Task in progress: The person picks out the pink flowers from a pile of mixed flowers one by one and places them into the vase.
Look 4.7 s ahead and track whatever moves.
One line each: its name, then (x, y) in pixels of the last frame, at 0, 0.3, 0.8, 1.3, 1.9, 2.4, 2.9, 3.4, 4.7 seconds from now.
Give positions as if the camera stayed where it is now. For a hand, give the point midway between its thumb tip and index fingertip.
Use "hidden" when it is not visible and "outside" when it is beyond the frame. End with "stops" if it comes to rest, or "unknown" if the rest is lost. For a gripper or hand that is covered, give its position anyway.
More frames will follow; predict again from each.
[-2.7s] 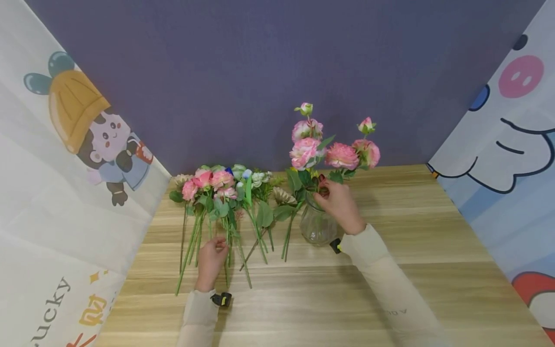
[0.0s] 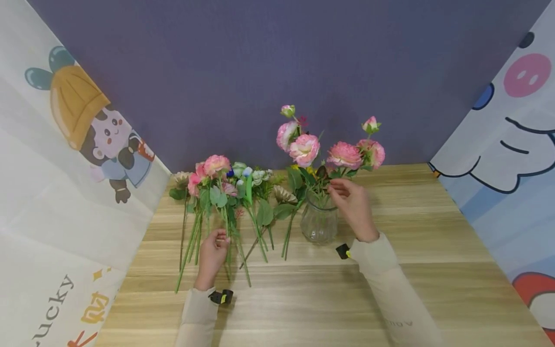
coral pink peony stem: (215, 187) (213, 185) (210, 181) (216, 176) (226, 171) (238, 169) (257, 167) (273, 165) (318, 167)
left hand: (229, 237) (228, 234) (228, 231) (230, 228) (240, 228) (250, 229) (265, 229) (276, 228) (304, 237)
right hand: (333, 186) (334, 186) (339, 187) (343, 190) (346, 194) (341, 197) (332, 201) (317, 208) (310, 215)

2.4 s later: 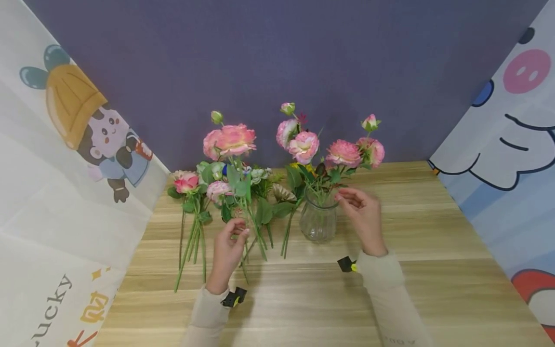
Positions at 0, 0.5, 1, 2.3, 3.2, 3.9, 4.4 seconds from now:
coral pink peony stem: (237, 167) (256, 165) (272, 163) (318, 165) (333, 157) (356, 142) (376, 130)
left hand: (250, 228) (265, 228) (275, 227) (303, 235) (296, 229) (268, 226) (247, 228)
right hand: (341, 195) (332, 199) (317, 206) (310, 213) (320, 203) (338, 191) (351, 180)

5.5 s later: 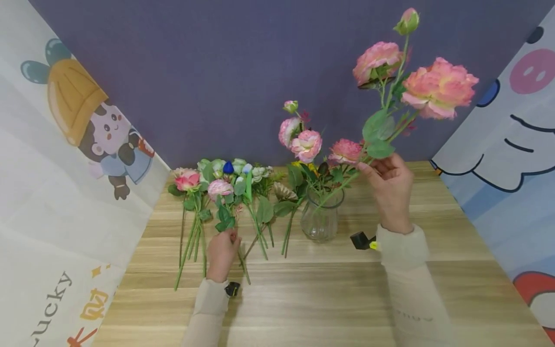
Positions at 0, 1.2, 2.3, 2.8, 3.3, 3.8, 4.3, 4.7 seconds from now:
coral pink peony stem: (400, 104) (410, 104) (359, 126) (348, 133) (337, 139) (329, 146) (323, 149) (320, 152)
right hand: (369, 156) (379, 155) (345, 171) (339, 176) (334, 181) (329, 187) (325, 188) (323, 190)

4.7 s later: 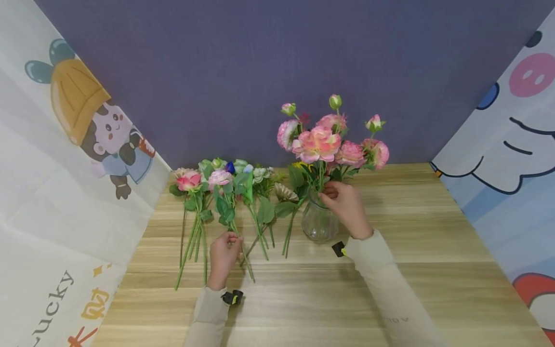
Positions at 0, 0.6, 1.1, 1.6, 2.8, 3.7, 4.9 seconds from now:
pale pink peony stem: (224, 192) (226, 187) (229, 183) (231, 179) (246, 168) (287, 172) (315, 180)
left hand: (242, 239) (243, 236) (247, 234) (250, 233) (266, 232) (294, 242) (303, 241)
right hand: (324, 191) (322, 193) (325, 189) (330, 189) (313, 211) (294, 222) (306, 224)

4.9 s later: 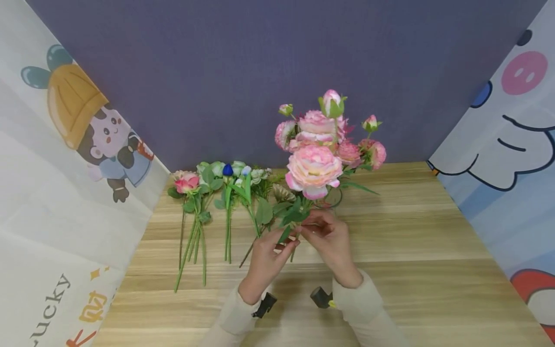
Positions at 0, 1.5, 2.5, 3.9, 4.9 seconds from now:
pale pink peony stem: (312, 180) (369, 145) (389, 134) (405, 120) (384, 131)
left hand: (301, 240) (254, 229) (217, 230) (203, 241) (206, 244)
right hand: (303, 223) (341, 195) (359, 177) (375, 156) (355, 172)

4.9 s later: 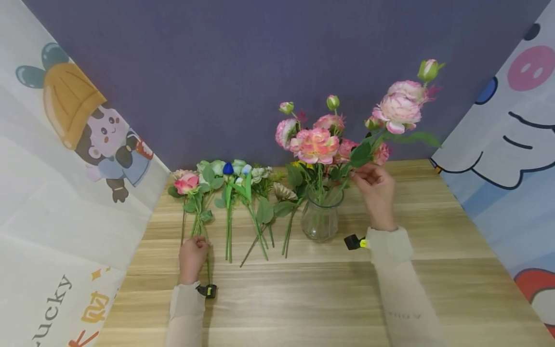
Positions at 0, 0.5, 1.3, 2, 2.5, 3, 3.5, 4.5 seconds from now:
pale pink peony stem: (387, 130) (374, 137) (357, 147) (345, 152) (342, 153) (342, 154) (348, 149) (349, 153)
pink rose stem: (193, 199) (193, 200) (194, 201) (196, 202) (197, 202) (199, 197) (203, 192) (220, 179)
left hand: (206, 244) (208, 243) (211, 243) (213, 243) (215, 244) (216, 245) (218, 241) (232, 233)
right hand: (357, 171) (350, 180) (342, 189) (335, 193) (331, 194) (331, 196) (337, 192) (350, 202)

